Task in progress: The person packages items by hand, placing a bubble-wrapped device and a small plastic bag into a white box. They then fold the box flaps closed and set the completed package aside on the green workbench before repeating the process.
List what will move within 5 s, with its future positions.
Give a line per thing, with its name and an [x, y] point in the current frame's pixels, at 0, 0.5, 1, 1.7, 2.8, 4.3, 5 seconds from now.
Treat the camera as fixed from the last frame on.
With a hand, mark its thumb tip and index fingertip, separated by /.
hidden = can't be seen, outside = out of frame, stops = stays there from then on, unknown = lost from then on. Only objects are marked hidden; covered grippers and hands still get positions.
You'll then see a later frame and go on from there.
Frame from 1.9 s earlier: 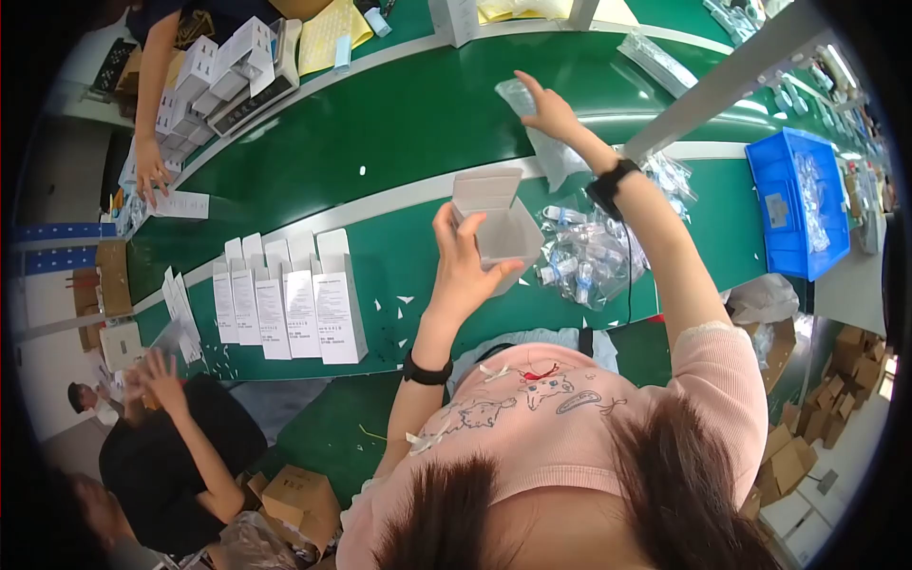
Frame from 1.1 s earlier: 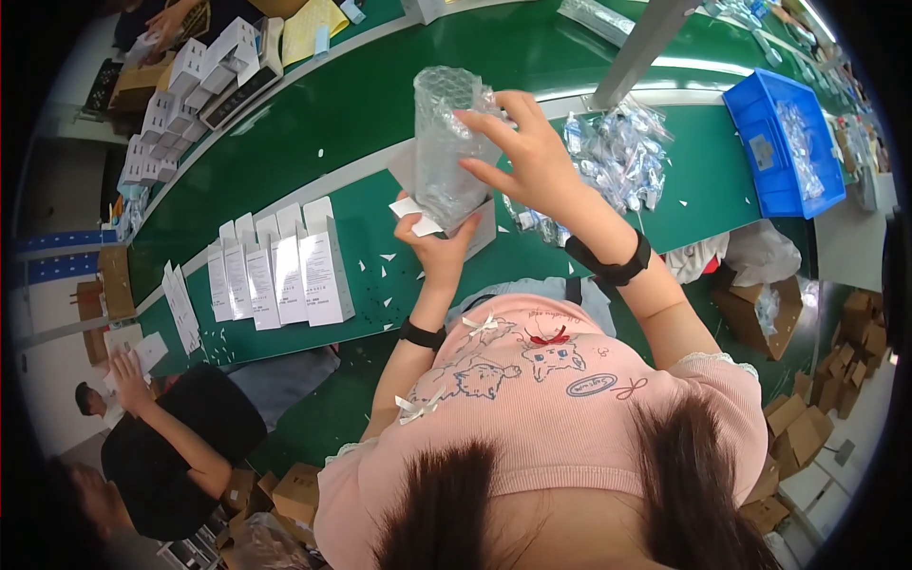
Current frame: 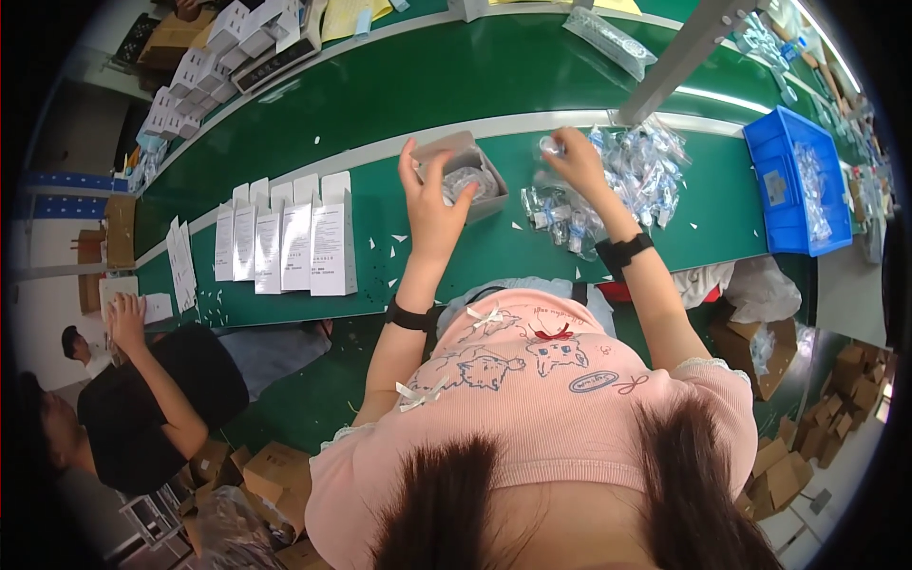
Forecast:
white box 1: [465, 178] [465, 180] [458, 154] [358, 35] stops
white box 2: [332, 242] [332, 242] [332, 242] [412, 242] [466, 156] [439, 161] [457, 153]
bubble-wrapped device 1: [469, 184] [465, 183] [462, 181] [458, 20] hidden hidden hidden
bubble-wrapped device 2: [610, 43] [610, 43] [610, 43] [610, 43] [467, 117] hidden [460, 162]
small plastic bag 1: [550, 147] [467, 179] hidden hidden hidden hidden hidden
left hand: [475, 181]/[447, 166] [448, 170]/[435, 170] [359, 195]/[326, 179] [419, 224]/[382, 196] [499, 177]/[450, 156] [436, 167]/[419, 172] [378, 190]/[352, 177]
right hand: [547, 155]/[551, 131] [487, 193]/[481, 175] [485, 203]/[474, 141] [493, 45]/outside [491, 136]/[499, 103] [465, 197]/[455, 179] [486, 179]/[475, 171]

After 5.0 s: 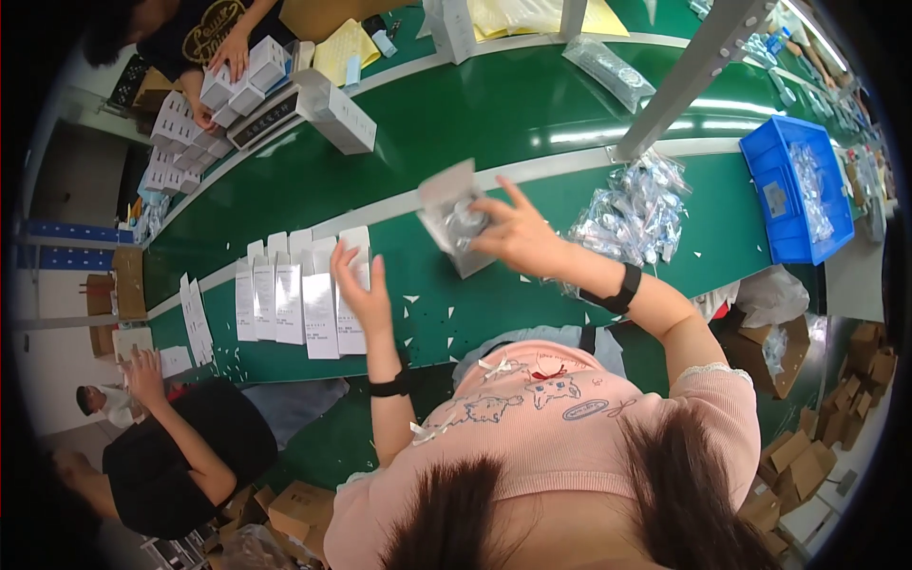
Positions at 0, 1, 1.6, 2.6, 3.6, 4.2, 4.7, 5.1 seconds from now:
white box 2: [460, 222] [378, 109] stops
white box 3: [353, 299] [376, 315] [472, 236] [461, 250] [454, 266] [438, 192] [404, 86] [377, 117]
bubble-wrapped device 2: [463, 224] [481, 83] hidden hidden hidden hidden hidden hidden
bubble-wrapped device 3: [610, 74] [581, 78] [526, 152] [445, 244] [458, 252] [446, 179] [436, 122] [429, 82]
small plastic bag 3: hidden hidden [547, 251] [547, 253] [458, 248] hidden hidden hidden
left hand: [386, 260]/[359, 248] [388, 293]/[355, 274] [492, 256]/[447, 214] [488, 268]/[425, 259] [446, 257]/[437, 262] [261, 308]/[240, 312] [232, 307]/[218, 316] [234, 302]/[223, 312]
right hand: [491, 244]/[480, 238] [569, 82]/[557, 52] [559, 109]/[571, 94] [557, 256]/[547, 230] [493, 277]/[483, 267] [502, 190]/[497, 185] [474, 92]/[467, 88] [502, 98]/[484, 79]

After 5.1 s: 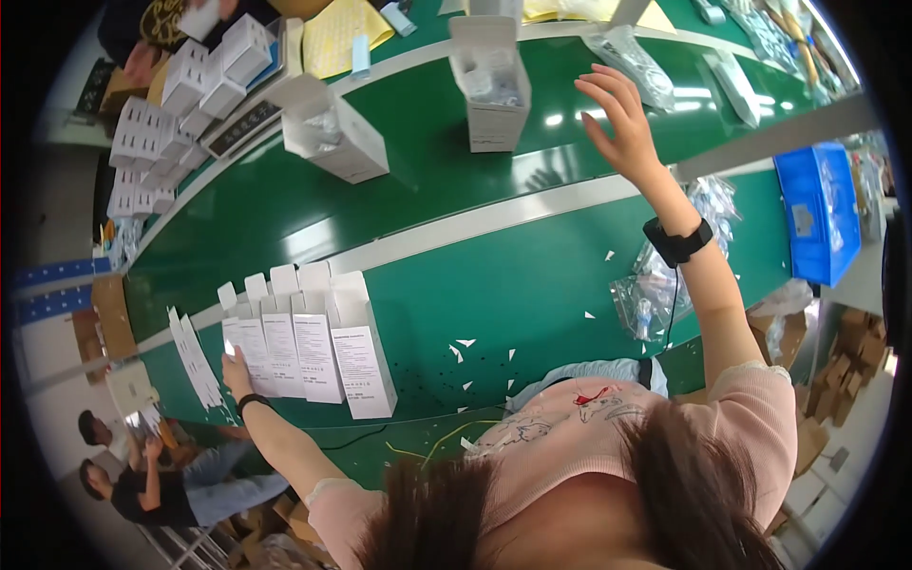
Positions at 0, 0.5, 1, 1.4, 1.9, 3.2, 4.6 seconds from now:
white box 4: [362, 359] [398, 348] [459, 342] [485, 353] [518, 256] [553, 252] [549, 267]
white box 5: [318, 352] [347, 344] [398, 332] [422, 356] stops
white box 6: [282, 349] [312, 354] [354, 344] [377, 371] stops
white box 7: [256, 352] [284, 366] [327, 369] [346, 395] stops
white box 8: [235, 346] [258, 360] [296, 378] [320, 411] stops
bubble-wrapped device 4: [633, 67] [633, 67] [633, 67] [633, 67] [633, 67] [666, 256] [572, 298]
left hand: [234, 345]/[223, 354] [260, 371]/[255, 373] [298, 380]/[286, 381] [318, 363]/[277, 355] [546, 280]/[478, 215] [603, 290]/[563, 287] [549, 297]/[541, 298]
right hand: [586, 113]/[574, 89] [665, 182]/[663, 167] [529, 294]/[517, 269] [482, 322]/[479, 290] [574, 122]/[570, 83] [639, 257]/[697, 229] [663, 249]/[663, 239]

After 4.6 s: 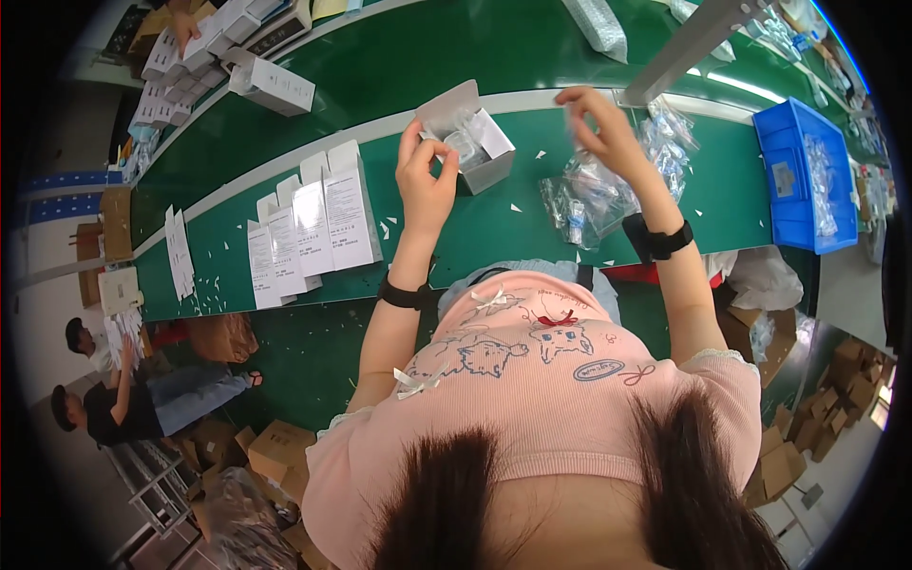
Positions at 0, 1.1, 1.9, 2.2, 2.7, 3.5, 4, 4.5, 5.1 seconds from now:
white box 4: [470, 144] [426, 167] [432, 142] [423, 111] [429, 100] [414, 123] [424, 66] outside outside
white box 5: [351, 214] [351, 214] [351, 214] [351, 214] [351, 214] [351, 214] [350, 205] [408, 206] [412, 148]
bubble-wrapped device 4: [465, 144] hidden [456, 139] [464, 140] [460, 141] [453, 142] [460, 107] hidden hidden
bubble-wrapped device 5: [597, 26] [597, 26] [597, 26] [597, 26] [597, 26] [597, 26] [597, 26] [597, 26] [406, 13]
small plastic bag 4: [583, 125] [458, 137] [470, 136] [490, 145] [485, 146] [478, 148] [489, 114] hidden hidden
left hand: [455, 154]/[447, 153] [451, 148]/[446, 149] [449, 152]/[447, 152] [468, 155]/[459, 142] [475, 144]/[467, 128] [454, 149]/[447, 151] [380, 210]/[338, 181] [418, 205]/[379, 180] [426, 174]/[371, 138]
right hand: [574, 124]/[572, 113] [487, 139]/[467, 133] [510, 175]/[490, 155] [518, 162]/[511, 119] [502, 163]/[498, 142] [495, 160]/[498, 140] [487, 140]/[495, 71] [528, 12]/outside [425, 45]/[428, 4]

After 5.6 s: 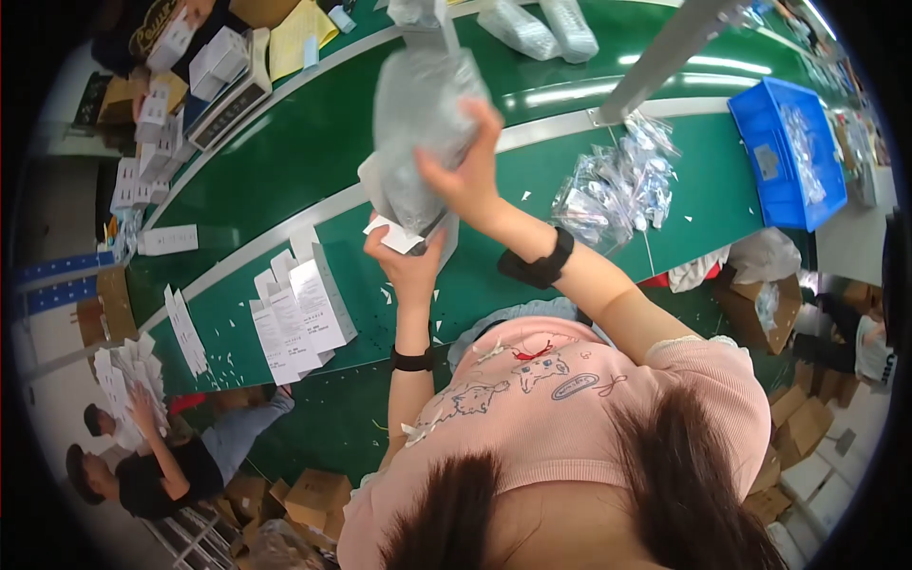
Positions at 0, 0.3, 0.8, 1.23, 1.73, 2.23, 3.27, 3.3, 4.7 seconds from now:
white box 5: [410, 221] [416, 212] [437, 226] [434, 223] [427, 220] [400, 100] [347, 86] [347, 86] hidden
white box 6: [322, 296] [322, 296] [322, 296] [322, 296] [322, 296] [337, 288] [360, 232] [367, 229] [431, 234]
bubble-wrapped device 5: [423, 135] [427, 211] [447, 232] [435, 227] [416, 159] [399, 101] hidden hidden hidden
bubble-wrapped device 6: [517, 28] [517, 28] [517, 28] [517, 28] [517, 28] [517, 28] [398, 51] [406, 54] [450, 242]
small plastic bag 5: hidden [658, 144] [646, 128] [525, 173] [427, 221] hidden hidden hidden hidden
left hand: [447, 231]/[389, 223] [447, 237]/[386, 236] [462, 246]/[405, 230] [423, 227]/[410, 234] [399, 233]/[380, 224] [362, 298]/[316, 273] [389, 258]/[317, 232] [397, 255]/[326, 226] [457, 252]/[396, 245]
right hand: [422, 151]/[464, 93] [469, 197]/[457, 169] [641, 139]/[646, 133] [564, 166]/[554, 148] [479, 252]/[445, 227] [422, 135]/[409, 81] [431, 42]/outside [440, 43]/outside [667, 147]/[672, 134]

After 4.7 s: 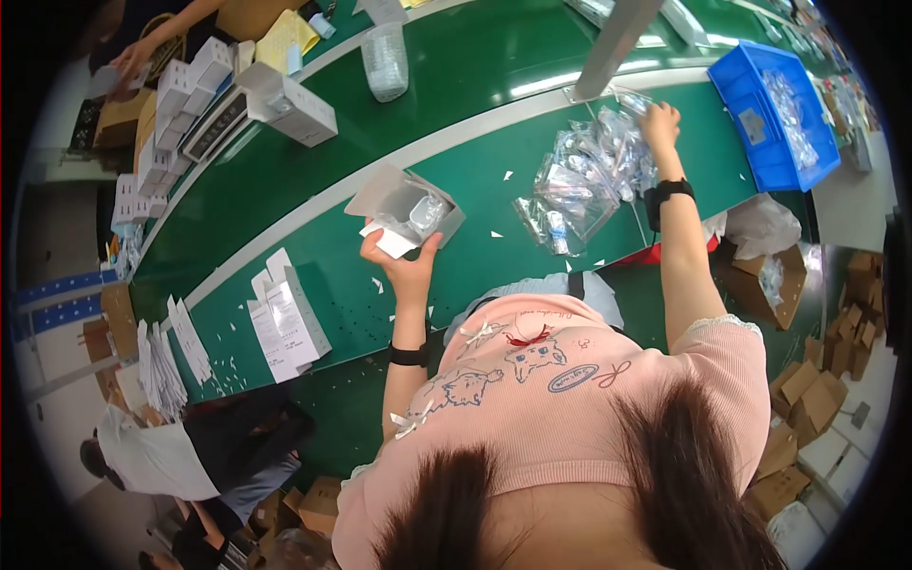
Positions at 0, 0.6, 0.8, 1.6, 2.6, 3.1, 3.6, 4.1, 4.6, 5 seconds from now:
white box 6: [409, 214] [398, 222] [397, 231] [369, 226] [382, 21] [325, 78] stops
white box 7: [296, 318] [296, 318] [296, 318] [296, 318] [296, 318] [314, 311] [371, 285] [396, 239] [417, 190] [390, 224]
white box 8: [271, 338] [271, 338] [271, 338] [271, 338] [271, 338] [290, 329] [319, 314] stops
bubble-wrapped device 6: [423, 215] [374, 242] [367, 256] [364, 238] hidden hidden hidden hidden hidden hidden
bubble-wrapped device 7: [385, 61] [385, 61] [385, 61] [385, 61] [399, 163] [406, 185] [411, 185] [467, 138] [418, 190] [399, 219]
small plastic bag 6: [636, 104] [479, 146] [473, 152] [410, 204] hidden hidden hidden hidden hidden hidden
left hand: [439, 232]/[378, 229] [400, 222]/[386, 228] [399, 219]/[387, 228] [364, 219]/[355, 213] [414, 211]/[382, 190] [298, 305]/[270, 320] [378, 270]/[334, 263] [421, 249]/[365, 214] [462, 219]/[392, 202] [418, 233]/[358, 228]
right hand: [648, 118]/[651, 105] [502, 158]/[488, 129] [484, 162]/[471, 134] [449, 229]/[449, 210] [430, 3]/[436, 1] [399, 132]/[394, 113] [398, 170]/[399, 135] [483, 102]/[479, 72] [441, 175]/[428, 142] [491, 141]/[479, 121]

